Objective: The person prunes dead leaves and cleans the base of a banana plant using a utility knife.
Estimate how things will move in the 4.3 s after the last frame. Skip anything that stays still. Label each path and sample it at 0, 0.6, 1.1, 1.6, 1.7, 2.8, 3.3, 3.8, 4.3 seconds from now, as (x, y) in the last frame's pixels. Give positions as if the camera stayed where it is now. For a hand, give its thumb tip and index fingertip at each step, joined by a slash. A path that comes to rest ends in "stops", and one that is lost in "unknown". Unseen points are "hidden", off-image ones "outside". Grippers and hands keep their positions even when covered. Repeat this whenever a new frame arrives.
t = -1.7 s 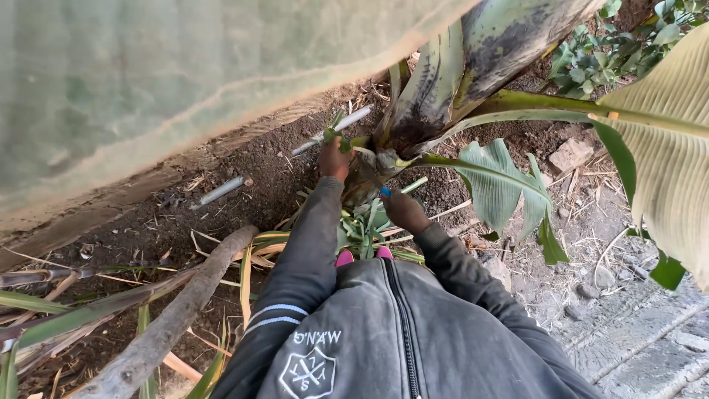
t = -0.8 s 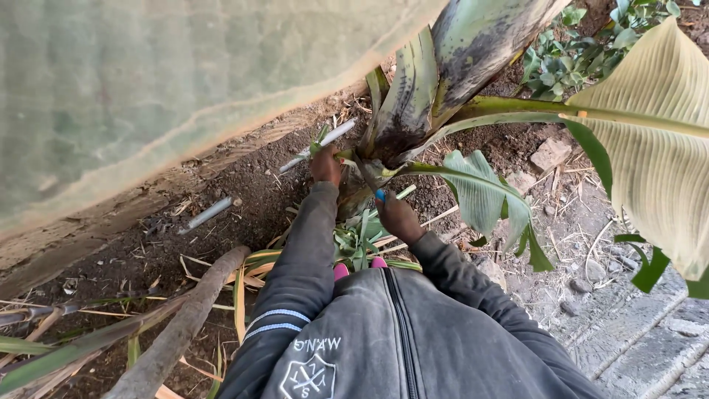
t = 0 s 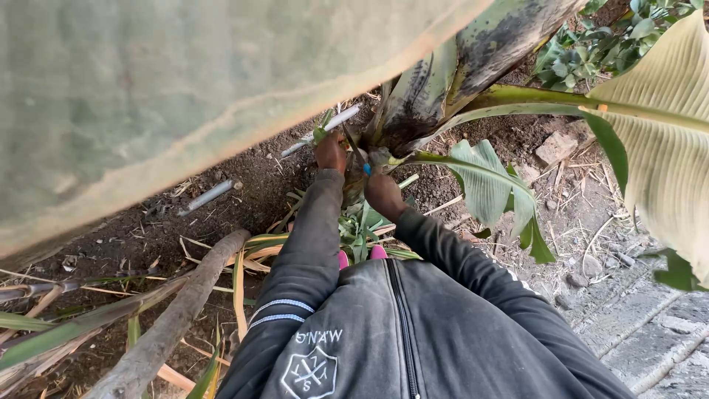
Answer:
knife with blue handle: (362, 161) (355, 156) (359, 162) (360, 164) (363, 166) (369, 190) (369, 188) (372, 200) (375, 184)
left hand: (337, 143)/(341, 138) (339, 143)/(343, 142) (339, 141)/(343, 142) (331, 137)/(336, 140) (333, 138)/(337, 140) (350, 161)/(348, 154) (344, 131)/(340, 125) (349, 139)/(341, 122) (341, 156)/(342, 156)
right hand: (365, 175)/(378, 170) (358, 172)/(368, 166) (362, 183)/(373, 175) (360, 181)/(362, 179) (364, 183)/(368, 177) (373, 202)/(376, 202) (369, 195)/(376, 197) (372, 206)/(381, 209) (375, 195)/(384, 201)

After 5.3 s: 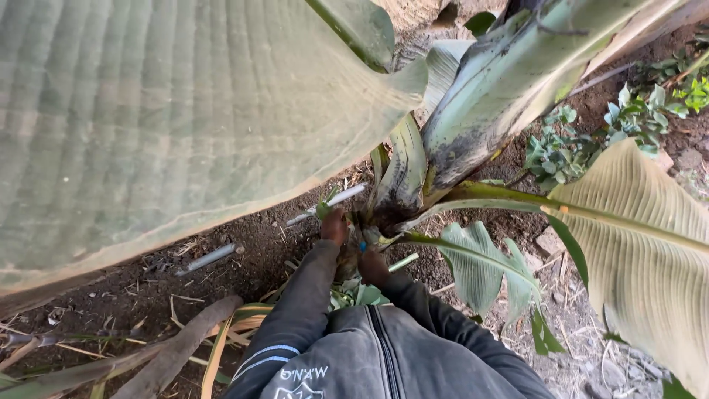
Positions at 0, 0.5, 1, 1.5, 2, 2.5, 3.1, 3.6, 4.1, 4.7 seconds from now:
knife with blue handle: (360, 241) (356, 242) (353, 236) (351, 236) (354, 237) (356, 259) (372, 254) (374, 251) (385, 258) (385, 258)
left hand: (346, 219)/(343, 217) (345, 220)/(340, 219) (342, 221)/(340, 219) (340, 221)/(336, 219) (343, 225)/(332, 222) (347, 247)/(346, 254) (331, 250)/(326, 254) (296, 251)/(301, 255) (298, 249)/(301, 259) (315, 238)/(309, 233)
right hand: (365, 277)/(371, 266) (358, 272)/(366, 264) (347, 254)/(352, 258) (354, 256)/(359, 256) (356, 257)/(355, 250) (363, 278)/(367, 276) (370, 269)/(373, 266) (372, 263)/(376, 266) (385, 266)/(391, 264) (384, 263)/(391, 259)

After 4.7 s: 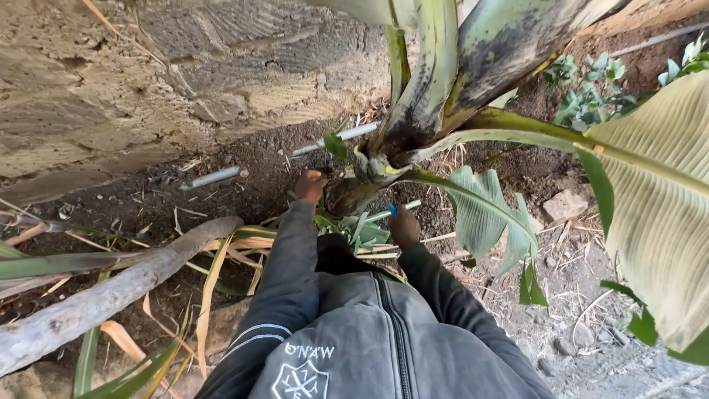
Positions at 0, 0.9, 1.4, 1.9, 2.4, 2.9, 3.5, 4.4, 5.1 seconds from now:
knife with blue handle: (392, 208) (374, 203) (374, 189) (375, 183) (372, 173) (364, 166) (360, 166) (357, 188) (346, 190)
left hand: (324, 178)/(318, 173) (355, 141)/(359, 139) (364, 136)/(366, 135) (361, 158)/(362, 145) (363, 155)/(362, 142) (363, 151)/(360, 142) (362, 151)/(361, 143) (362, 175)/(362, 153) (338, 171)/(341, 161)
right hand: (391, 213)/(399, 211) (378, 221)/(383, 219) (368, 205)/(370, 207) (371, 200)/(375, 197) (369, 186)/(378, 186) (357, 179)/(364, 185) (352, 170)/(362, 174) (352, 200)/(361, 201) (344, 198)/(351, 199)

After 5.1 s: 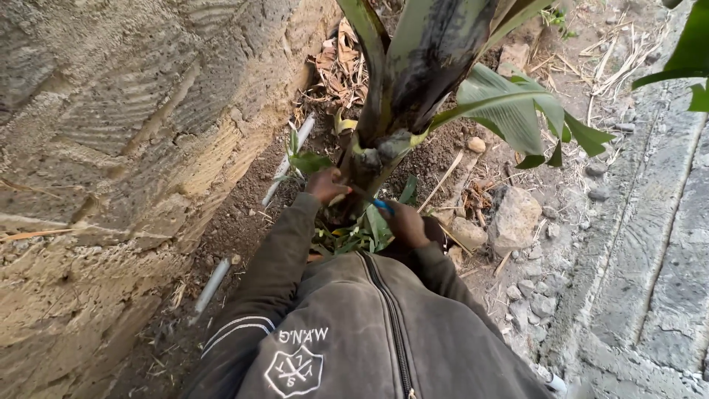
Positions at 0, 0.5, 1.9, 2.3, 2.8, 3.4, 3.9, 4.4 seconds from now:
knife with blue handle: (372, 201) (414, 180) (379, 163) (378, 162) (372, 162) (366, 198) (401, 166) (390, 166)
left hand: (348, 189)/(340, 179) (354, 160)/(342, 143) (357, 157)/(347, 154) (356, 158)/(346, 152) (356, 157)/(347, 154) (347, 159)/(339, 152) (357, 172)/(350, 166) (361, 156)/(352, 142)
right hand: (379, 208)/(383, 203) (430, 196)/(429, 199) (386, 172)/(390, 174) (385, 171)/(389, 173) (375, 172)/(381, 172) (377, 206)/(382, 206) (413, 182)/(416, 177) (396, 177)/(399, 168)

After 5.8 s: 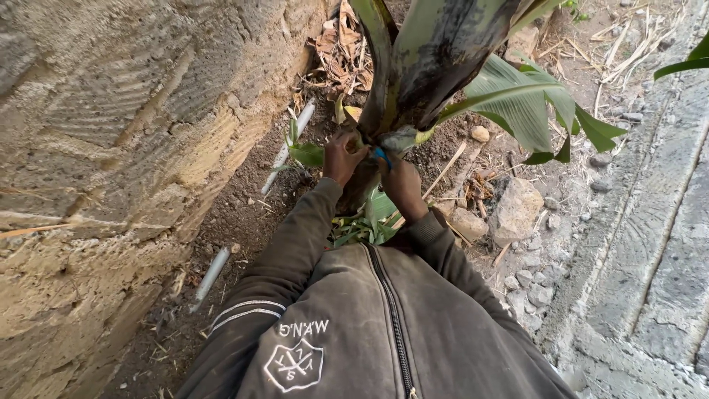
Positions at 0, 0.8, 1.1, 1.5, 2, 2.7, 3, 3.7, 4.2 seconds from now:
knife with blue handle: (377, 151) (371, 182) (372, 187) (381, 196) (394, 188) (413, 192) (405, 211) (491, 193) (547, 197)
left hand: (366, 149)/(356, 138) (355, 143)/(352, 138) (343, 152)/(339, 144) (336, 155)/(334, 146) (331, 151)/(329, 139) (353, 140)/(349, 127) (380, 146)/(371, 109) (461, 136)/(457, 107) (474, 97)/(462, 53)
right hand: (380, 158)/(384, 156) (377, 190)/(380, 189) (378, 196)/(382, 189) (389, 209)/(394, 203) (404, 204)/(411, 193) (411, 206)/(413, 202) (408, 213)/(416, 217) (492, 198)/(500, 191) (555, 204)/(560, 186)

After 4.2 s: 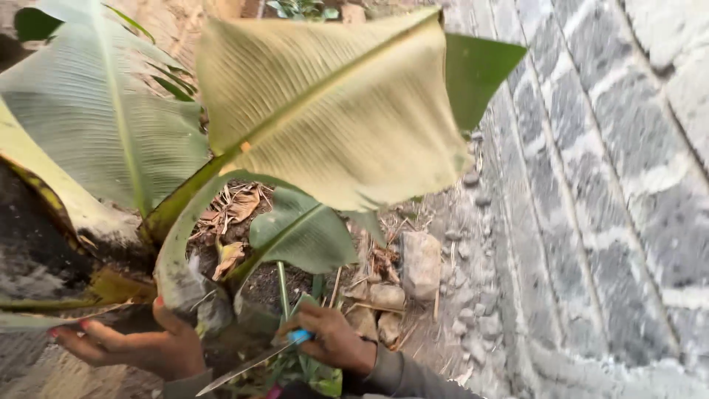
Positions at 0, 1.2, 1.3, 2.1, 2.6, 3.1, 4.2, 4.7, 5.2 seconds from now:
knife with blue handle: (275, 350) (230, 289) (222, 296) (204, 300) (191, 301) (215, 321) outside outside (322, 379)
left hand: (163, 306)/(89, 317) (183, 293)/(134, 305) (181, 290)/(135, 303) (194, 292)/(128, 282) (208, 298)/(141, 284) (211, 325)/(145, 318) outside outside outside
right hand: (297, 341)/(281, 332) (244, 303)/(246, 298) (235, 312)/(241, 305) (218, 330)/(228, 323) (211, 320)/(214, 313) (248, 334)/(255, 322) outside outside outside

